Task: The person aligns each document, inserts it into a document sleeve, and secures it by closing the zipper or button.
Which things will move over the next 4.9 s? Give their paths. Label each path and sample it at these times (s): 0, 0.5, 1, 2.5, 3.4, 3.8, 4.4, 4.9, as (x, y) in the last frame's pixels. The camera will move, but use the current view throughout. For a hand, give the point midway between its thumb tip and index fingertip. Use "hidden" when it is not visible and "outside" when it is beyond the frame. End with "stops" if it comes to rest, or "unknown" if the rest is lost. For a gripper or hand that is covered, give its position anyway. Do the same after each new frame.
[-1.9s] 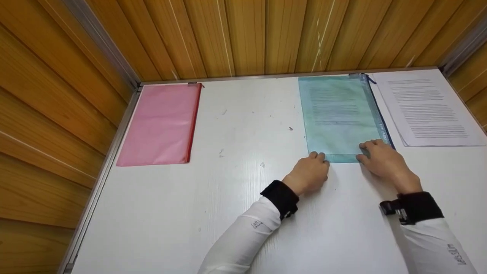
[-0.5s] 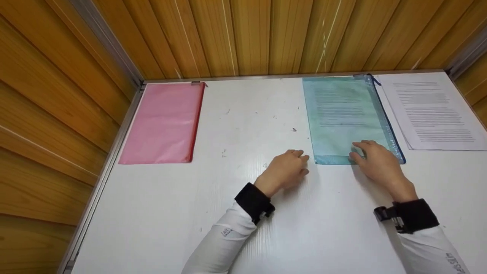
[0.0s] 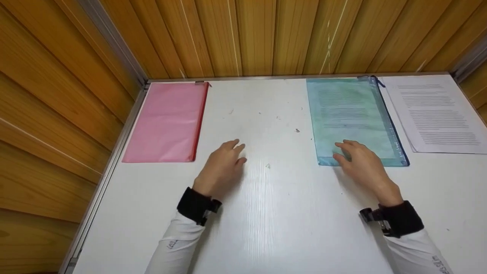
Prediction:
pink document sleeve with red zipper: (169, 121) (169, 121) (172, 123) (190, 133) (193, 132) (201, 133) (214, 135) (227, 141)
left hand: (248, 154) (190, 150) (194, 157) (211, 171) (214, 167) (229, 161) (249, 156) (266, 160)
right hand: (339, 153) (321, 152) (312, 155) (314, 156) (309, 157) (298, 160) (286, 152) (282, 144)

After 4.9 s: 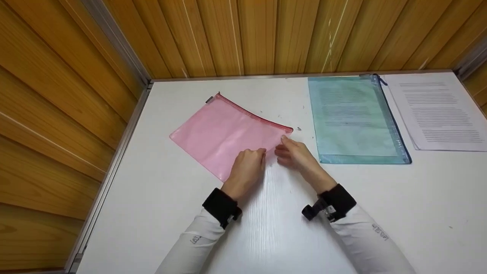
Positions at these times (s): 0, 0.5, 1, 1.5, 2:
pink document sleeve with red zipper: (228, 139) (237, 144) (251, 150) (265, 161) (269, 166)
left hand: (267, 158) (280, 167) (253, 160) (216, 146) (222, 141)
right hand: (284, 142) (287, 142) (300, 142) (314, 144) (316, 149)

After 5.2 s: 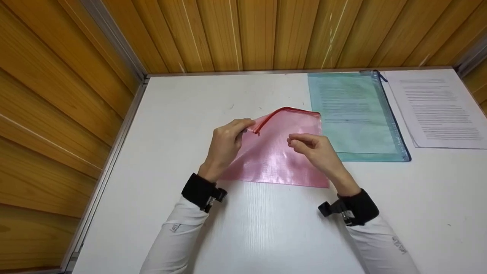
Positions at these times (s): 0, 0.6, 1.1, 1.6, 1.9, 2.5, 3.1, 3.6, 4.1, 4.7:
pink document sleeve with red zipper: (277, 150) (279, 151) (278, 151) (276, 151) (276, 151) (276, 151) (276, 152) (277, 153) (280, 156) (281, 161)
left hand: (254, 127) (262, 135) (262, 137) (265, 140) (265, 143) (264, 143) (264, 142) (261, 145) (257, 144) (247, 141)
right hand: (294, 143) (275, 148) (269, 151) (269, 152) (269, 153) (273, 148) (279, 138) (284, 134) (293, 131) (311, 130)

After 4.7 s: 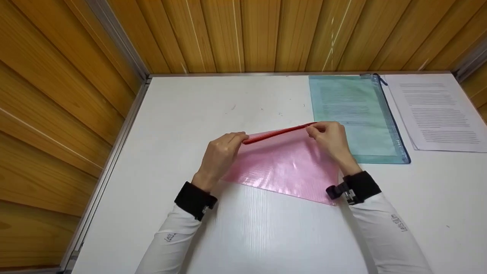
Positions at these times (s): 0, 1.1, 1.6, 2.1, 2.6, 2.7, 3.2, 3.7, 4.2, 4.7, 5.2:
pink document sleeve with red zipper: (282, 161) (277, 167) (276, 170) (275, 170) (276, 169) (276, 169) (274, 168) (270, 147) (278, 115) (273, 120) (269, 128)
left hand: (249, 141) (235, 138) (233, 138) (231, 136) (234, 132) (235, 131) (234, 124) (229, 129) (249, 145) (248, 143) (243, 146)
right hand: (312, 131) (341, 138) (348, 143) (349, 141) (316, 136) (311, 138) (311, 149) (315, 139) (317, 134) (308, 139) (301, 149)

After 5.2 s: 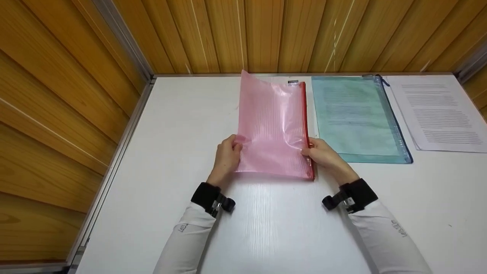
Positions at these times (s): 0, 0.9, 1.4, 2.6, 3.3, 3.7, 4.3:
printed white paper document: (438, 113) (438, 113) (438, 113) (438, 113) (438, 113) (439, 112) (446, 120)
left hand: (247, 145) (258, 159) (261, 169) (263, 157) stops
right hand: (304, 149) (306, 167) (303, 174) (351, 145) (435, 136) (429, 139) (431, 144)

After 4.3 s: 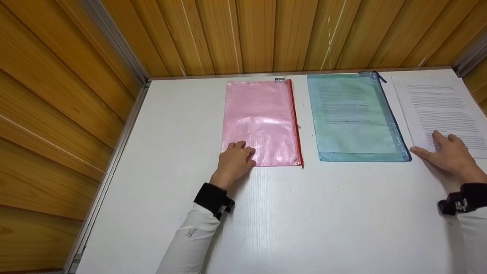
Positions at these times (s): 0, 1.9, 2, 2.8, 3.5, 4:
printed white paper document: (444, 116) hidden (437, 121) (434, 110) (372, 104) (337, 116)
left hand: (258, 158) (258, 158) (258, 158) (258, 158) (266, 151) (283, 141)

